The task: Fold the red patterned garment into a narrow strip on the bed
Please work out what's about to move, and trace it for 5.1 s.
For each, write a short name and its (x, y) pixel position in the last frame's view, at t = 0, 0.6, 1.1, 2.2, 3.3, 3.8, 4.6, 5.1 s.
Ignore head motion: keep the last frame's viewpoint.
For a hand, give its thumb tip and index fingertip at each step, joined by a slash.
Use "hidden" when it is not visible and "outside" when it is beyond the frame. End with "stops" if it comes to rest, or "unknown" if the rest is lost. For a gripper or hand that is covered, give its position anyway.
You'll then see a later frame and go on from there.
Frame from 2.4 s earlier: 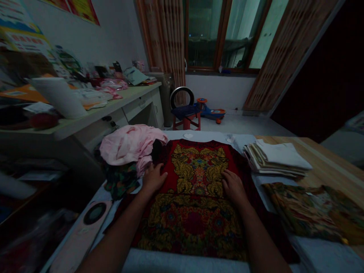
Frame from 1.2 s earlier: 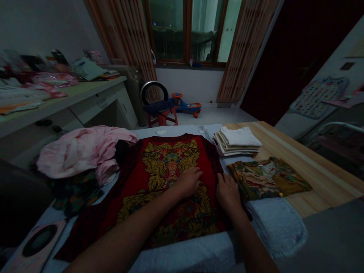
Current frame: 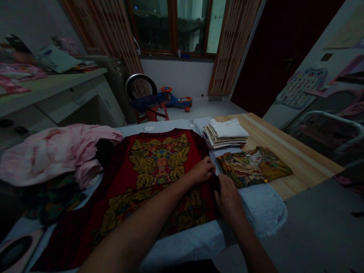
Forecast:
left hand: (211, 174)/(215, 175) (206, 175)/(210, 174) (200, 171)/(206, 169) (198, 150)/(201, 145) (192, 144)/(192, 144) (175, 135)/(175, 136) (184, 152)/(185, 147) (177, 146)/(180, 142)
right hand: (219, 190)/(217, 174) (215, 188)/(214, 170) (219, 194)/(216, 191) (203, 194)/(200, 190) (198, 200)/(193, 196) (194, 200)/(190, 197) (195, 199)/(191, 197) (188, 205)/(184, 199)

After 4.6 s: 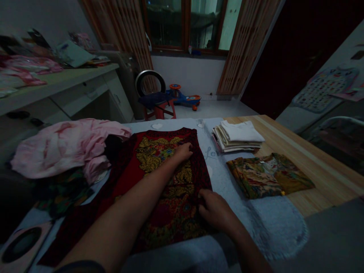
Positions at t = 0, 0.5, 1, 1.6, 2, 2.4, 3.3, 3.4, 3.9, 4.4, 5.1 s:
red and gold patterned garment: (161, 178) (157, 179) (155, 179) (152, 182) stops
left hand: (192, 154)/(193, 148) (186, 147)/(189, 142) (178, 153)/(180, 147) (179, 208)/(188, 206) (177, 203)/(183, 198) (187, 205)/(187, 192) (183, 223)/(184, 209) (181, 224)/(186, 213) (177, 222)/(181, 219) (186, 182)/(187, 174) (179, 194)/(179, 185)
right hand: (203, 206)/(199, 203) (195, 212)/(192, 205) (191, 211)/(188, 205) (191, 226)/(189, 206) (197, 230)/(192, 223) (193, 235)/(185, 233) (212, 230)/(208, 225) (211, 230)/(207, 229) (212, 232)/(206, 233) (201, 205)/(193, 197) (196, 211)/(191, 192)

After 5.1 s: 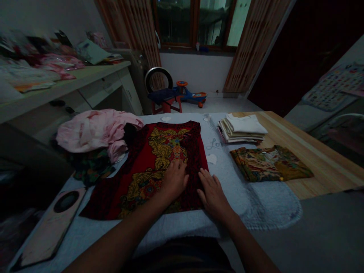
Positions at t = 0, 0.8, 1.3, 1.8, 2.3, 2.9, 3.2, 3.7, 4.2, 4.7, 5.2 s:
left hand: (187, 174)/(187, 168) (191, 179)/(192, 169) (187, 183)/(194, 174) (193, 211)/(197, 204) (182, 208)/(190, 207) (185, 211)/(190, 211) (185, 213)/(190, 213) (184, 163)/(186, 163) (192, 136)/(184, 133) (185, 134)/(186, 131) (188, 134)/(188, 134)
right hand: (201, 189)/(197, 173) (191, 208)/(192, 189) (201, 204)/(200, 205) (209, 200)/(205, 197) (212, 205)/(208, 206) (204, 187)/(200, 183) (191, 188)/(191, 172) (198, 156)/(193, 157) (197, 144)/(195, 140) (194, 144)/(195, 137) (203, 125)/(200, 124)

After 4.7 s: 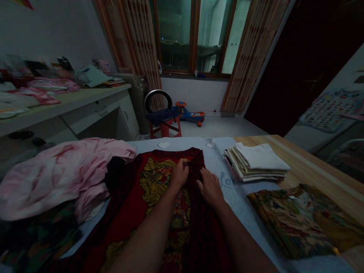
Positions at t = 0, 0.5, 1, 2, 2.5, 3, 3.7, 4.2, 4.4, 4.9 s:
right hand: (198, 181)/(199, 171) (207, 154)/(203, 151) (202, 154)/(198, 152) (199, 154)/(195, 151) (201, 151)/(197, 149) (201, 151)/(197, 150) stops

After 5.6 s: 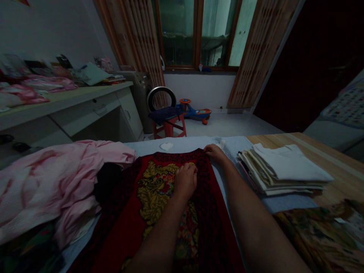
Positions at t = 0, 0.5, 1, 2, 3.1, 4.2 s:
red and gold patterned garment: (158, 220) (158, 220) (158, 220) (157, 223) (154, 234) (154, 235)
left hand: (195, 174)/(196, 173) (195, 174)/(197, 173) (193, 172)/(195, 172) (181, 168)/(182, 168) (176, 172)/(179, 170) (177, 173)/(181, 169)
right hand: (208, 154)/(204, 153) (208, 154)/(205, 153) (208, 153)/(205, 152) (202, 152)/(200, 152) (194, 196)/(192, 192) (196, 200)/(196, 197)

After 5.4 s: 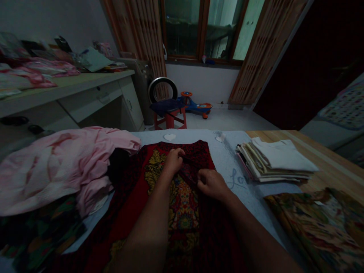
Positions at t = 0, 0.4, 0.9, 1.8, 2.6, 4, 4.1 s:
left hand: (179, 159)/(185, 155) (179, 158)/(184, 155) (182, 159)/(185, 156) (190, 163)/(192, 160) (191, 161)/(194, 158) unknown
right hand: (200, 182)/(200, 183) (199, 186)/(198, 190) (203, 172)/(201, 162) (208, 167)/(207, 160) (215, 168)/(210, 161) (220, 166)/(213, 160) (221, 165)/(213, 160)

